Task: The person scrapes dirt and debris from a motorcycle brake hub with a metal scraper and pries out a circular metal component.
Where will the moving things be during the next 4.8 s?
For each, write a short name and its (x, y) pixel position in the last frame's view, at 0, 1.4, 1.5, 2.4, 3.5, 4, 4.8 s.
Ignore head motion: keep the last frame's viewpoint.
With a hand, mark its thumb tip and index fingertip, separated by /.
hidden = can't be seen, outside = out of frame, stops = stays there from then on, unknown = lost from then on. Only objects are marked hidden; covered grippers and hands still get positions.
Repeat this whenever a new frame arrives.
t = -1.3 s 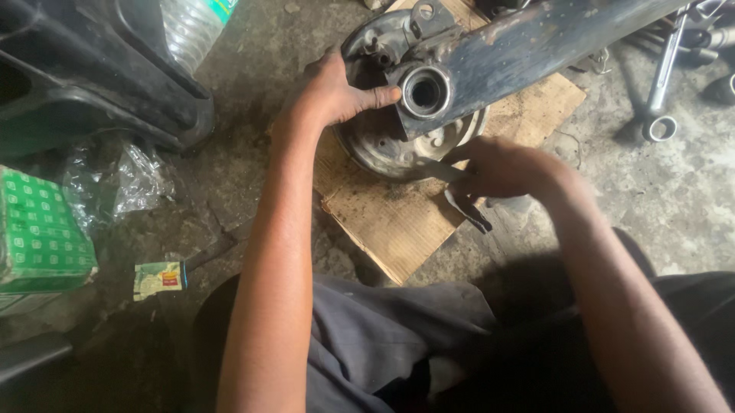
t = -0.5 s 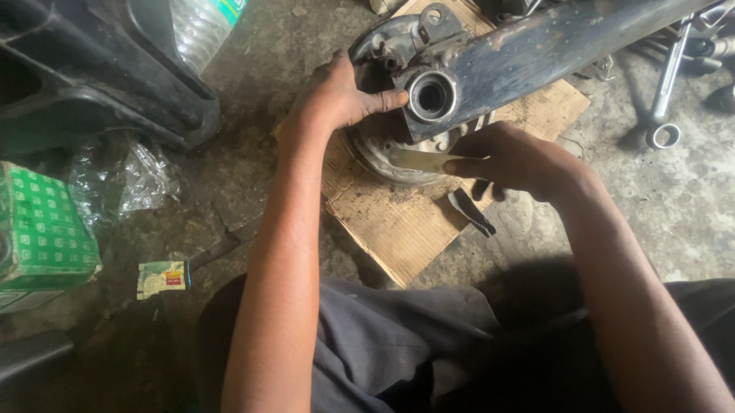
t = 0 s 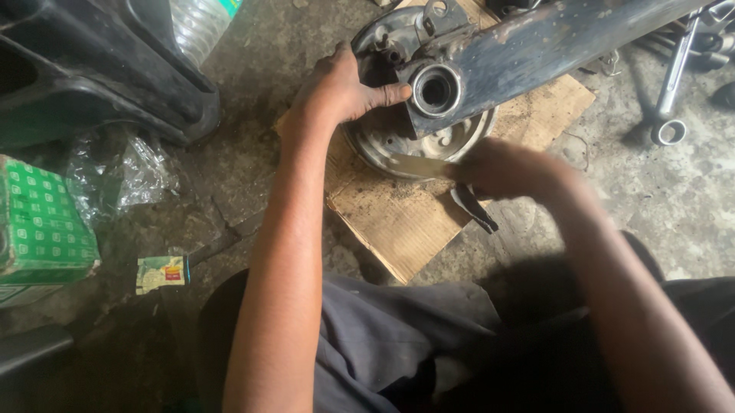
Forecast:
flat metal scraper blade: (430, 169) (409, 175) (407, 174) (417, 177) (407, 169) (400, 165) (398, 170)
left hand: (408, 97)/(346, 45) (409, 103)/(342, 49) (409, 100)/(345, 48) (403, 105)/(342, 49) (402, 106)/(341, 47) (402, 105)/(333, 44) (405, 104)/(336, 56)
right hand: (449, 176)/(467, 197) (422, 197)/(436, 213) (425, 188)/(434, 209) (428, 184)/(446, 213) (425, 173)/(439, 190) (410, 166)/(426, 186) (404, 173)/(417, 188)

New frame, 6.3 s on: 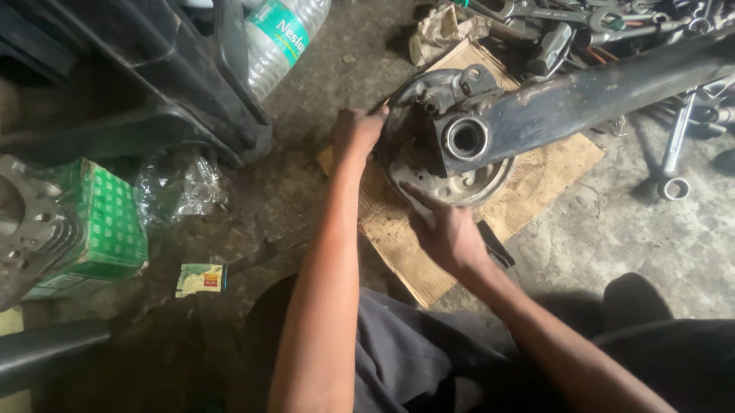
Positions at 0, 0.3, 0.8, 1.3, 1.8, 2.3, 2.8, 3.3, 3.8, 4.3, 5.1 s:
flat metal scraper blade: (421, 208) (419, 200) (406, 182) (404, 184) (395, 178) (392, 182) (398, 166) (388, 158) (395, 143) (486, 199) (484, 215)
left hand: (387, 106)/(373, 121) (390, 106)/(373, 119) (387, 113)/(368, 125) (383, 112)/(369, 128) (381, 114)/(368, 131) (380, 116)/(365, 133) (380, 117)/(363, 134) (370, 121)/(364, 132) (372, 128)/(369, 133) (400, 129)/(376, 139) (393, 142)/(375, 125)
right hand: (419, 216)/(412, 186) (412, 213)/(411, 178) (390, 186)/(397, 161) (392, 185)/(392, 161) (384, 178)/(395, 156) (377, 182)/(391, 161) (384, 166)/(396, 147) (387, 171)/(392, 157) (398, 152)/(402, 148) (490, 225)/(470, 201) (463, 243)/(463, 210)

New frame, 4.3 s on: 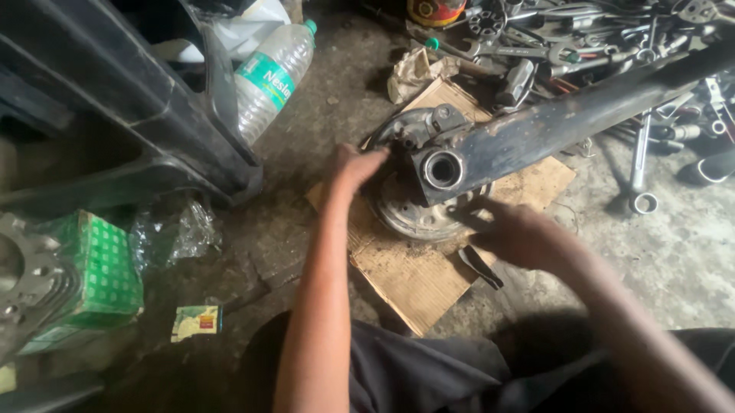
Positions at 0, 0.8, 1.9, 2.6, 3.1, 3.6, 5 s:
flat metal scraper blade: (469, 217) (468, 233) (470, 220) (458, 245) (458, 237) (482, 202) (476, 218)
right hand: (474, 242)/(454, 219) (449, 261)/(447, 229) (459, 226)/(463, 231) (446, 258)/(455, 259) (450, 250)/(459, 252) (480, 204)/(482, 213) (466, 247)/(460, 234)

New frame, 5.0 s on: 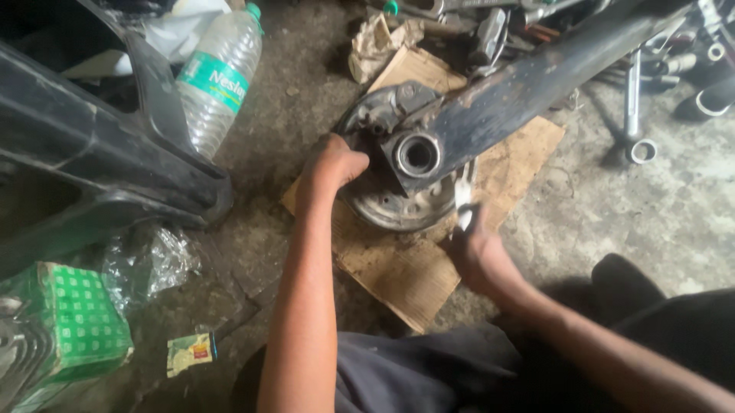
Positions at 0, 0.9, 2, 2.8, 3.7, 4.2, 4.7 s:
flat metal scraper blade: (463, 204) (461, 207) (469, 183) (469, 202) (494, 201) (466, 210) (461, 199)
right hand: (456, 236)/(448, 222) (444, 227)/(452, 216) (463, 199)/(471, 186) (452, 227)/(470, 202) (484, 201)/(499, 188) (464, 204)/(473, 186) (467, 211)/(465, 200)

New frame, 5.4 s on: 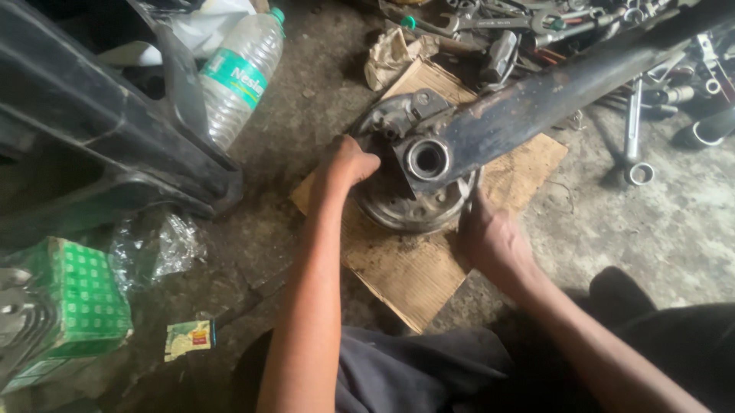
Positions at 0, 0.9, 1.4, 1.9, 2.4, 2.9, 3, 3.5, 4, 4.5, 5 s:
flat metal scraper blade: (473, 189) (476, 192) (472, 178) (471, 178) (456, 214) (458, 207) (455, 209) (455, 213) (444, 216) (443, 212) (456, 216)
right hand: (457, 223)/(472, 182) (477, 198)/(474, 190) (495, 188)/(475, 177) (502, 187)/(488, 184) (469, 222)/(464, 214) (474, 216)/(471, 208) (475, 220)/(471, 212) (467, 217)/(464, 211) (455, 222)/(447, 210) (461, 219)/(454, 224) (453, 218)/(447, 213)

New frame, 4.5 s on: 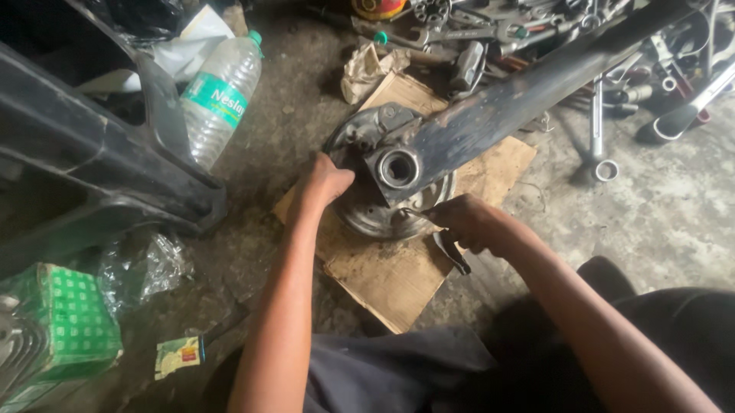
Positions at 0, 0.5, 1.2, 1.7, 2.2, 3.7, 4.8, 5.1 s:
flat metal scraper blade: (423, 215) (436, 217) (426, 207) (424, 205) (426, 208) (442, 192) (434, 202) (434, 203)
right hand: (439, 220)/(434, 226) (433, 219)/(428, 215) (440, 224)/(422, 206) (439, 202)/(421, 199) (441, 216)/(427, 208) (464, 191)/(434, 190) (454, 197)/(432, 196) (451, 203)/(437, 205)

